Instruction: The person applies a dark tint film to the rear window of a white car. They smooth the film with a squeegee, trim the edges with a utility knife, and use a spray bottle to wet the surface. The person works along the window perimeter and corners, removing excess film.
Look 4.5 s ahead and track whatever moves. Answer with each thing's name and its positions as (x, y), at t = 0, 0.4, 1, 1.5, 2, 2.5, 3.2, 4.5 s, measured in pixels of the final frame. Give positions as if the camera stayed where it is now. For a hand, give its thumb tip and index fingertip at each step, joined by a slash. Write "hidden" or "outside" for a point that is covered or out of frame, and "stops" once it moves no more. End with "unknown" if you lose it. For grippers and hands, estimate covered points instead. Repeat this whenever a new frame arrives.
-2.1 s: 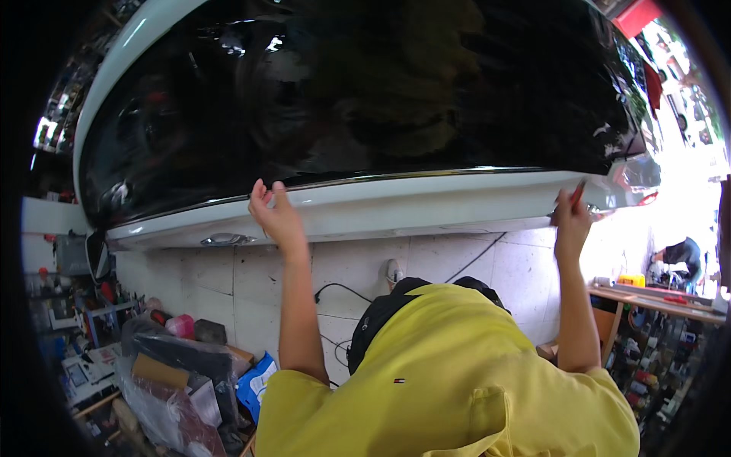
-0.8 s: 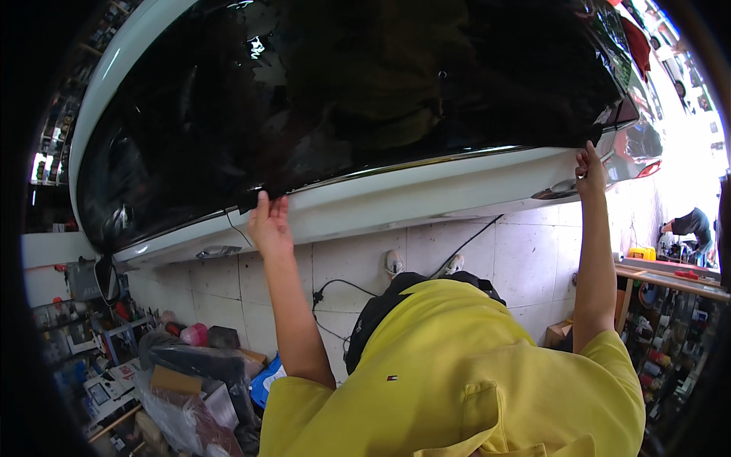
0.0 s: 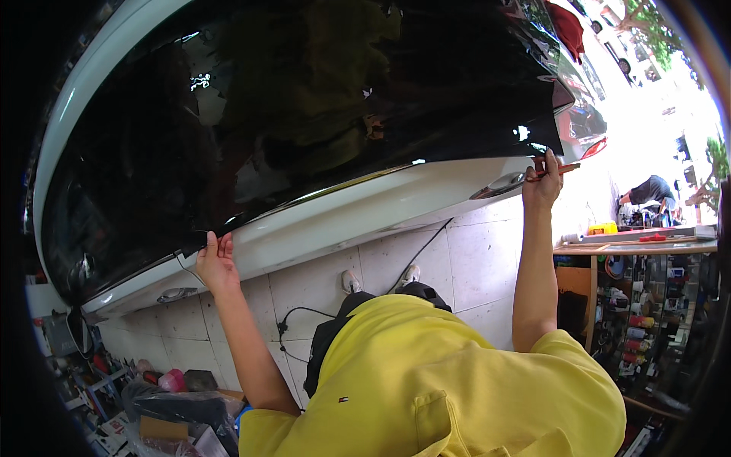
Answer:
orange utility knife: (567, 168) (544, 156) (535, 150) (534, 153) (538, 158) (277, 207) (214, 223) (213, 233)
dark tint film sheet: (360, 103) (367, 96) (368, 111) (371, 112) (344, 103) (262, 130) (228, 155) (233, 166)
left hand: (208, 232)/(212, 239) (204, 232)/(209, 238) (199, 233)/(204, 239) (200, 232)/(205, 239) (203, 235)/(204, 241) (242, 228)/(234, 218) (224, 236)/(217, 228) (207, 238)/(202, 233)
right hand: (549, 153)/(550, 156) (532, 139)/(528, 146) (517, 133)/(519, 148) (517, 134)/(521, 149) (531, 146)/(522, 153) (289, 211)/(268, 192) (231, 226)/(214, 216) (237, 239)/(219, 224)

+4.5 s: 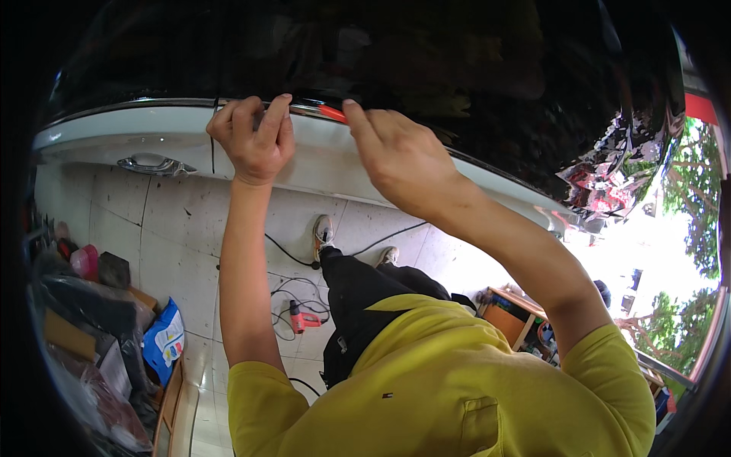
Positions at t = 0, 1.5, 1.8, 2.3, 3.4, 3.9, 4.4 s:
orange utility knife: (330, 113) (327, 110) (359, 117) (444, 146) (534, 186) (556, 197) (573, 204)
dark tint film sheet: (423, 57) (432, 67) (445, 70) (490, 93) (543, 140) (560, 153) (573, 161)
left hand: (282, 108)/(290, 99) (281, 106)/(287, 97) (279, 105)/(284, 96) (289, 103)/(292, 92) (432, 143)/(436, 135) (498, 168)/(504, 167) (527, 185)/(536, 181)
right hand: (368, 148)/(357, 108) (361, 147)/(359, 133) (392, 153)/(387, 132) (465, 173)/(459, 144) (541, 206)/(544, 183) (561, 213)/(565, 194) (577, 217)/(580, 204)

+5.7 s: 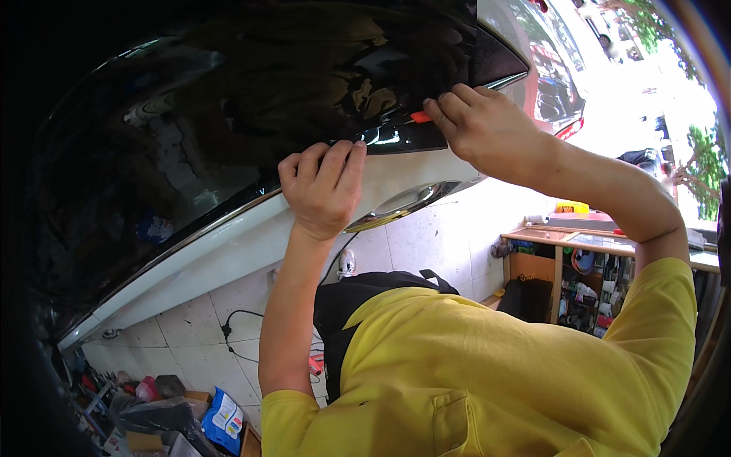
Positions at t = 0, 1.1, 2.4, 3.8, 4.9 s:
orange utility knife: (420, 117) (433, 113) (467, 114) (477, 127) (199, 297)
dark tint film sheet: (286, 97) (294, 98) (287, 105) (280, 75) (280, 75)
narrow strip of dark film: hidden (381, 138) (390, 147) (397, 154) (146, 299)
left hand: (354, 153)/(359, 144) (398, 139)/(414, 144) (407, 149)/(424, 146) (426, 155)/(446, 175) (151, 340)/(151, 337)
right hand: (457, 130)/(431, 99) (468, 125)/(445, 97) (439, 128)/(445, 118) (508, 142)/(498, 126) (187, 304)/(195, 298)

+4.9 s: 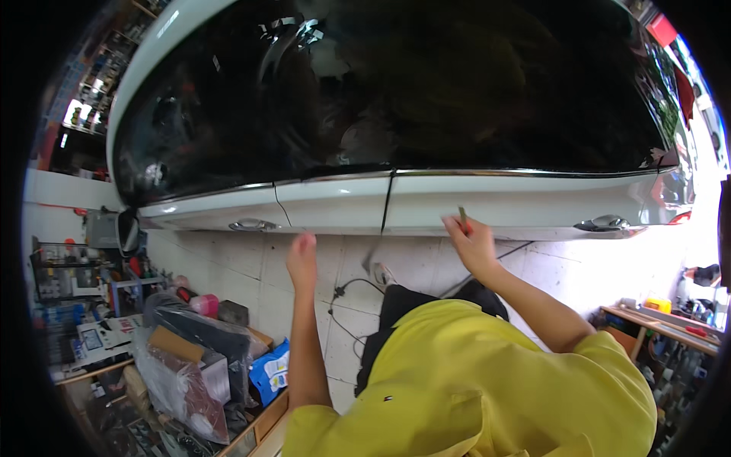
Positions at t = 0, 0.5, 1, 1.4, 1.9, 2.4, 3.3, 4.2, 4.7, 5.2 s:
orange utility knife: (465, 224) (405, 182) (426, 183) (429, 192) (423, 180) (428, 185) (417, 187) (416, 221) (410, 221) (344, 209)
dark tint film sheet: (451, 91) (414, 94) (426, 106) (405, 113) (395, 121) (397, 122) (389, 124) (380, 133) (352, 119) (334, 114)
narrow strip of dark film: (388, 203) (375, 209) (387, 208) (388, 209) (387, 205) (388, 207) (386, 208) (398, 207) (391, 199) (391, 199)
left hand: (316, 252)/(312, 251) (306, 176)/(307, 177) (303, 180)/(301, 180) (304, 178)/(304, 180) (301, 181)/(301, 182) (300, 180)/(299, 181) (302, 187)/(301, 191) (299, 190)/(299, 193) (305, 192)/(307, 197) (306, 195)/(315, 195)
right hand: (451, 224)/(451, 225) (384, 179)/(392, 196) (402, 182)/(405, 192) (404, 187)/(405, 194) (404, 177)/(408, 188) (404, 182)/(410, 189) (399, 182)/(415, 196) (397, 211)/(402, 212) (389, 205)/(398, 202) (319, 200)/(319, 210)

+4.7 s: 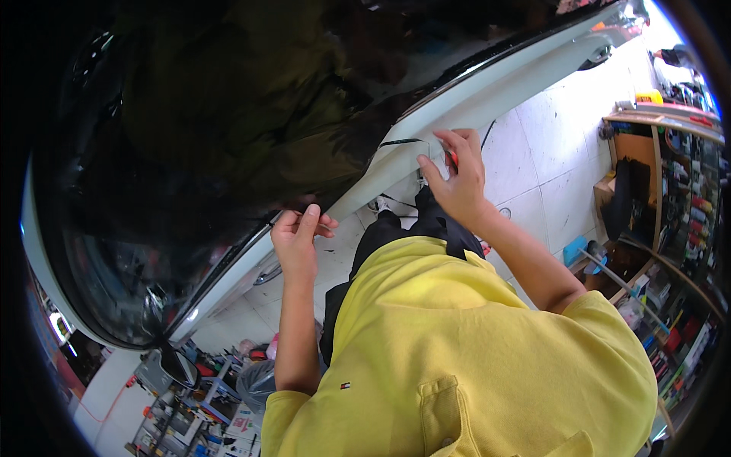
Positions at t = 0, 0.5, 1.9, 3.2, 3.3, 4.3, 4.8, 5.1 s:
orange utility knife: (452, 158) (371, 192) (384, 193) (469, 139) (431, 123) (378, 132) (359, 144) (352, 148)
dark tint film sheet: (297, 91) (277, 102) (267, 99) (350, 53) (361, 65) (323, 92) (317, 91) (302, 97)
narrow strip of dark film: (405, 142) (405, 142) (380, 145) (371, 213) stops
left hand: (311, 206)/(317, 208) (318, 209)/(325, 201) (307, 193)/(310, 195) (300, 185)/(295, 191) (301, 200)/(279, 211) (356, 154)/(348, 143) (320, 176)/(316, 169) (314, 180)/(310, 175)
right hand: (417, 155)/(424, 145) (339, 205)/(346, 214) (356, 214)/(361, 216) (469, 150)/(466, 139) (435, 137)/(419, 122) (383, 134)/(367, 122) (389, 140)/(361, 131) (386, 144)/(353, 135)

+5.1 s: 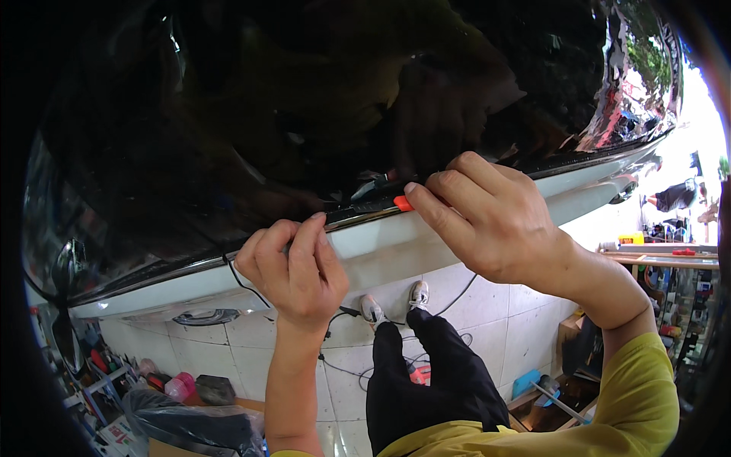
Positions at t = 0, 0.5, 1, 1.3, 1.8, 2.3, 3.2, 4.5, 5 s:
orange utility knife: (402, 203) (382, 207) (406, 203) (406, 206) (437, 221) (457, 226) (448, 242) (356, 217) (352, 215)
dark tint film sheet: (365, 103) (351, 105) (371, 110) (367, 107) (368, 98) (379, 99) (386, 101) (350, 110) (346, 119)
left hand: (317, 227)/(319, 216) (312, 230)/(314, 215) (312, 229)/(312, 215) (312, 232)/(309, 217) (292, 248)/(270, 233) (288, 235)/(278, 246) (301, 234)/(274, 232) (293, 234)/(296, 220) (296, 228)/(296, 220)
right hand: (447, 217)/(418, 183) (427, 224)/(394, 187) (444, 224)/(429, 189) (454, 227)/(421, 184) (457, 223)/(450, 202) (471, 228)/(471, 208) (421, 250)/(425, 224) (403, 240)/(366, 199) (400, 237)/(360, 196)

